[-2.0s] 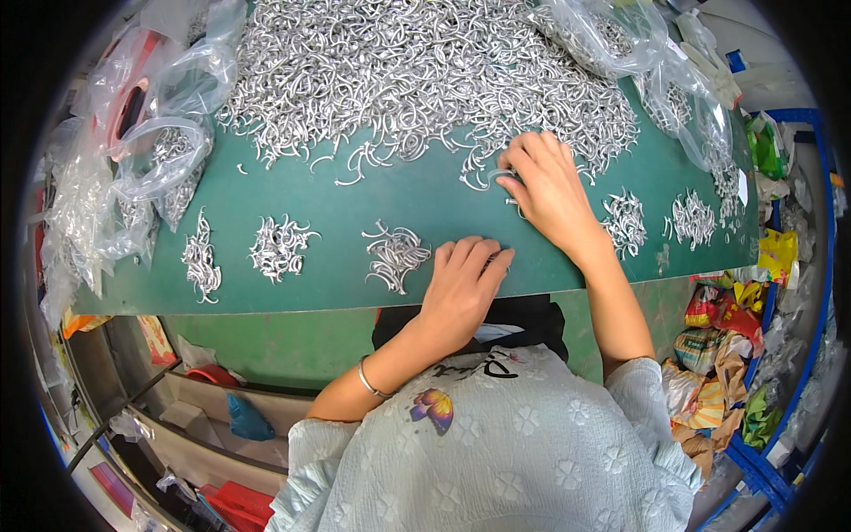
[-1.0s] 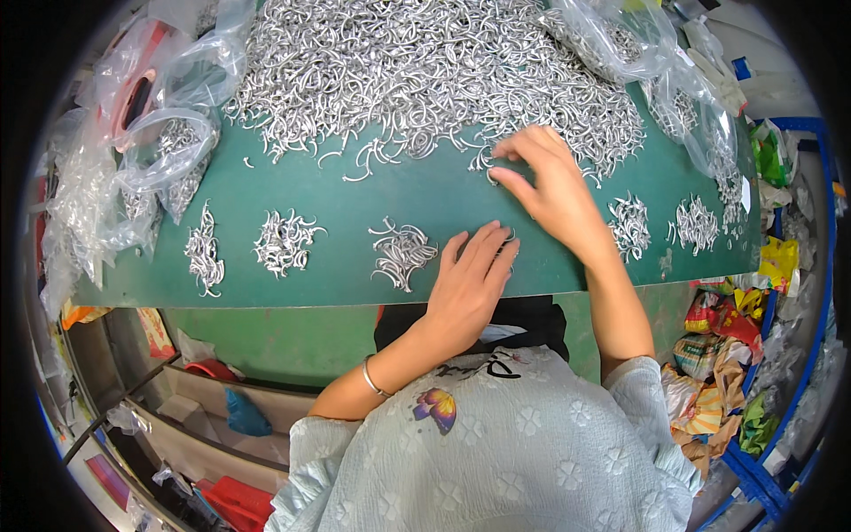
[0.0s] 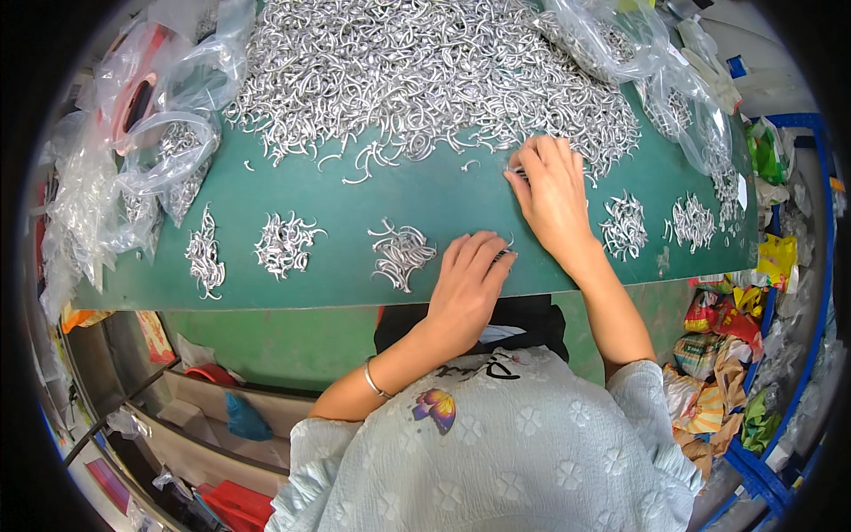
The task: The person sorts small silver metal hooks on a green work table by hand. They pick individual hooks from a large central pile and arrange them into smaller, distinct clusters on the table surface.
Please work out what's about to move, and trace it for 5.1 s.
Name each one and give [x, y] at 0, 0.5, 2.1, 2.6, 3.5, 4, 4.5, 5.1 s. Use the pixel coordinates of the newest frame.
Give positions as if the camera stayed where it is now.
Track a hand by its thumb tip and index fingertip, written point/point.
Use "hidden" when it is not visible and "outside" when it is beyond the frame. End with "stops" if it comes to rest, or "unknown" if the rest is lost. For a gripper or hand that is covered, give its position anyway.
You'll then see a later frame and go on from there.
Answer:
right hand: [513, 173]/[519, 163] [523, 174]/[524, 164] [517, 220]/[522, 214] [537, 202]/[542, 194] [545, 168]/[538, 150] [531, 220]/[535, 213] [551, 190]/[551, 176] [536, 218]/[541, 210]

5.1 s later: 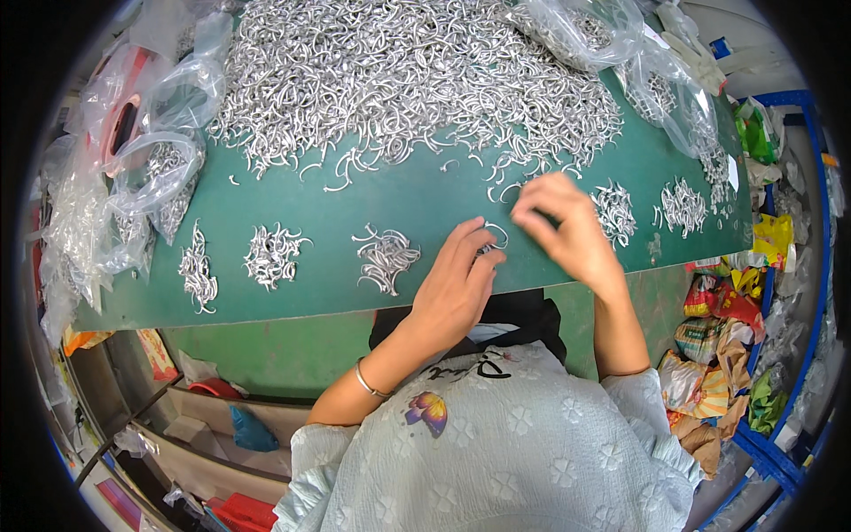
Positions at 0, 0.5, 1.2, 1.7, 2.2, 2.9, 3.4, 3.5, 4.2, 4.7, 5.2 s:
small bunch of silver metal hooks: [487, 249] [487, 249] [487, 249] [487, 249] [487, 249] [487, 249] [487, 249] [487, 249] [487, 249] [487, 249] [470, 262]
left hand: [485, 275]/[503, 251] [482, 274]/[461, 215] [461, 284]/[494, 289] [456, 271]/[500, 282] [455, 270]/[498, 279] [444, 276]/[489, 281] [451, 270]/[497, 278] [452, 269]/[498, 277] [457, 268]/[505, 275] unknown
right hand: [520, 212]/[526, 204] [524, 218]/[528, 208] [510, 237]/[501, 221] [506, 248]/[503, 237] [498, 275]/[499, 266] [682, 208]/[687, 211] [500, 266]/[484, 235] [506, 264]/[495, 235] [498, 262]/[499, 242] [501, 257]/[504, 248] [494, 272]/[487, 247]

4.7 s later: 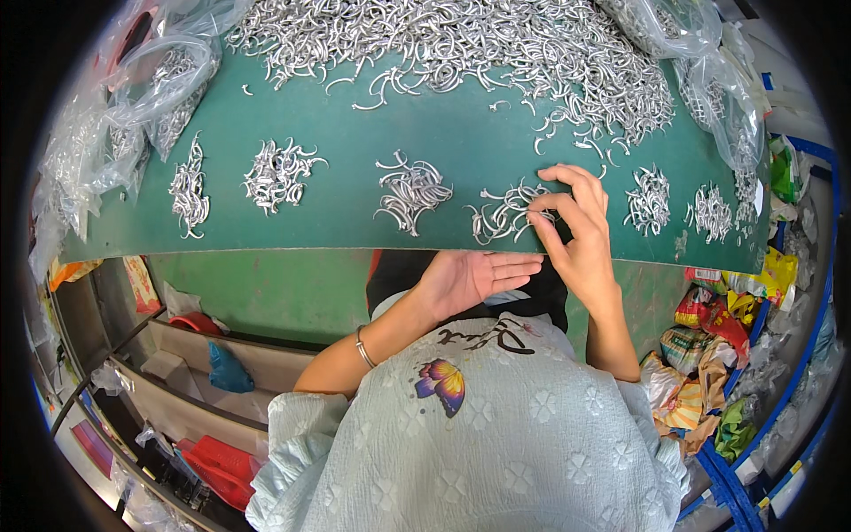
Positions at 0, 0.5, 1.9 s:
small bunch of silver metal hooks: [508, 213] [504, 214] [490, 267]
right hand: [531, 216]/[537, 208] [522, 231]/[522, 203] [514, 274]/[509, 261]

